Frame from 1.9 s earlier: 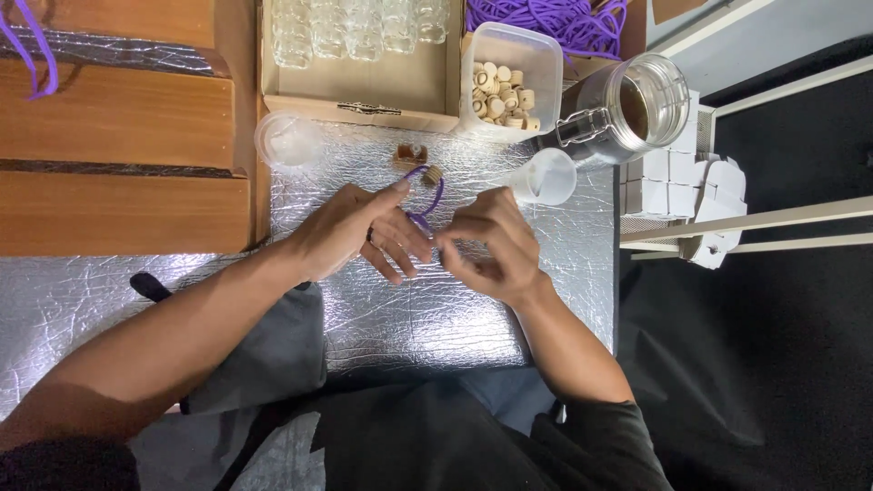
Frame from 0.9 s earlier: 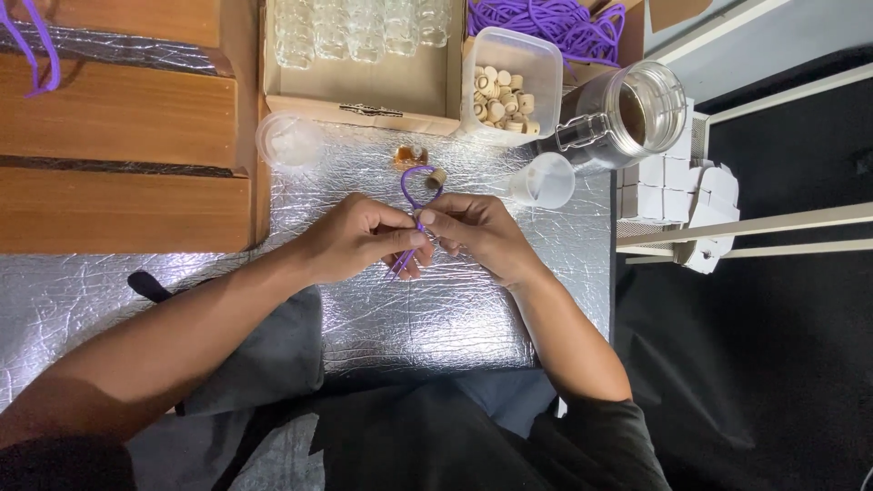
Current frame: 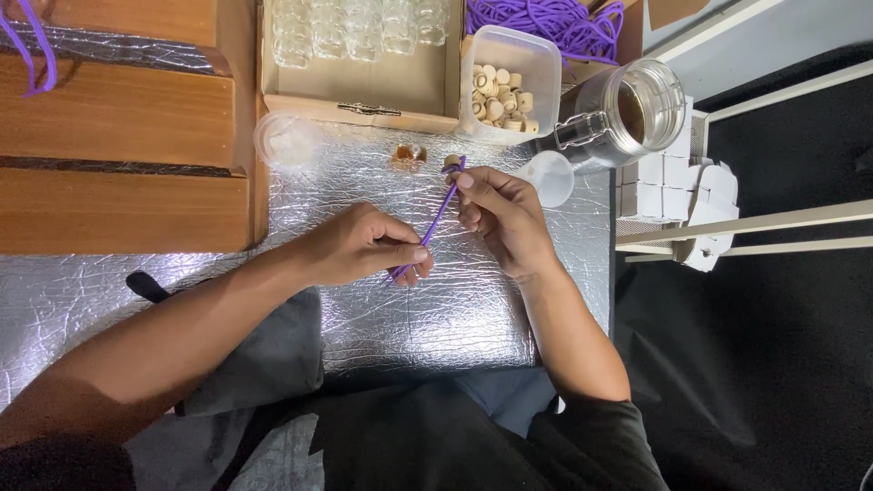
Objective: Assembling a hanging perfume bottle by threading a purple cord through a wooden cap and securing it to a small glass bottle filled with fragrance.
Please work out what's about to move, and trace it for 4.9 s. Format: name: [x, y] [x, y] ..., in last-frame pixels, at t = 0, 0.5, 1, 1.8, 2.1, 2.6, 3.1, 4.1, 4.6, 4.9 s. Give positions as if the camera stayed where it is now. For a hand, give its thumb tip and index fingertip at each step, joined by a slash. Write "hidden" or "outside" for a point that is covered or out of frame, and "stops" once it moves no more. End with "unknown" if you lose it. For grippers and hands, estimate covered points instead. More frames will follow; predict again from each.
wooden cap with purple cord: [453, 168] [463, 160] [424, 183] [426, 185] [409, 195] [429, 175] [440, 173] stops
left hand: [422, 255]/[424, 271] [421, 270]/[423, 280] [426, 229]/[428, 240] [400, 186]/[409, 189] [410, 200]/[414, 192] [411, 206]/[408, 198] [415, 213]/[416, 219] [414, 224]/[421, 218] [413, 212]/[422, 214] [409, 214]/[423, 219]
right hand: [460, 178]/[455, 189] [463, 177]/[455, 184] [425, 210]/[412, 201] [416, 206]/[410, 200] [407, 219]/[399, 217] [426, 199]/[416, 196] [435, 189]/[423, 184] [431, 191]/[421, 181] [430, 193]/[420, 183] [434, 190]/[425, 177]

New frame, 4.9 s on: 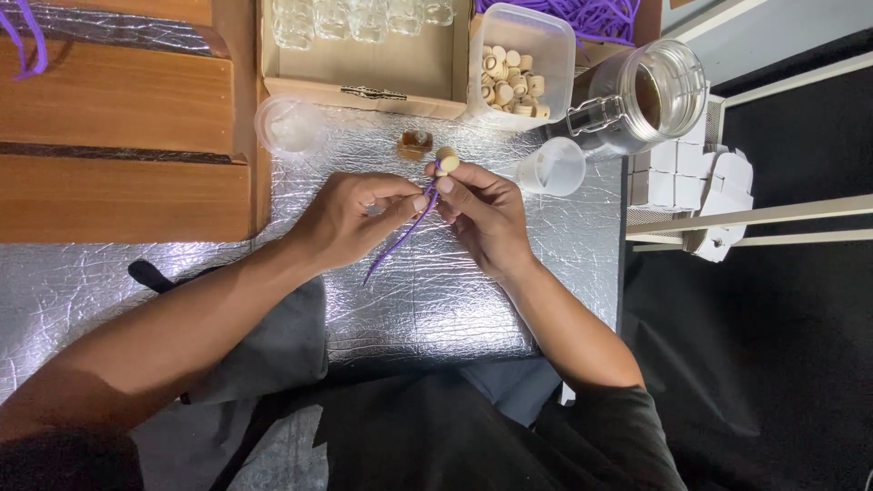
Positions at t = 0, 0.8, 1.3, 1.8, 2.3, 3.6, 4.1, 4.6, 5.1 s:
wooden cap with purple cord: [446, 165] [441, 167] [435, 172] [447, 171] [454, 170] [435, 190] [445, 213] [444, 214] [479, 178]
left hand: [414, 202]/[428, 208] [421, 208]/[427, 208] [414, 198]/[422, 205] [422, 207]/[432, 218] [422, 211]/[432, 221] [406, 199]/[409, 218] [412, 210]/[407, 231] [410, 209]/[405, 230] [399, 179]/[401, 208]
right hand: [440, 178]/[431, 164] [435, 182]/[427, 168] [419, 195]/[417, 185] [436, 180]/[426, 181] [443, 177]/[434, 176] [420, 206]/[416, 174] [425, 213]/[426, 204] [426, 210]/[431, 205] [465, 176]/[469, 164]

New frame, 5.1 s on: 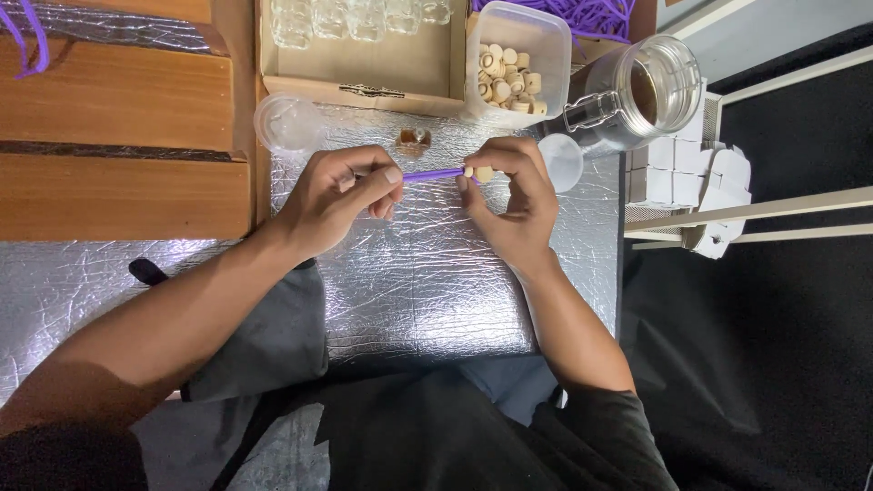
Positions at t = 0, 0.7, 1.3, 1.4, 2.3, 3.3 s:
wooden cap with purple cord: [477, 173] [446, 179] [437, 179] [435, 179] [452, 149] [448, 168]
small glass bottle of amber fragrance: [415, 138] [415, 138] [415, 138] [415, 138] [433, 200] [431, 191]
left hand: [399, 175]/[401, 204] [399, 185]/[391, 222] [384, 156]/[415, 119] [392, 155]/[402, 117] [429, 216]/[425, 198] [417, 186]/[440, 181]
right hand: [464, 172]/[468, 160] [436, 187]/[434, 167] [433, 183]/[433, 175] [431, 186]/[432, 175] [454, 161]/[453, 140] [454, 170]/[455, 152]

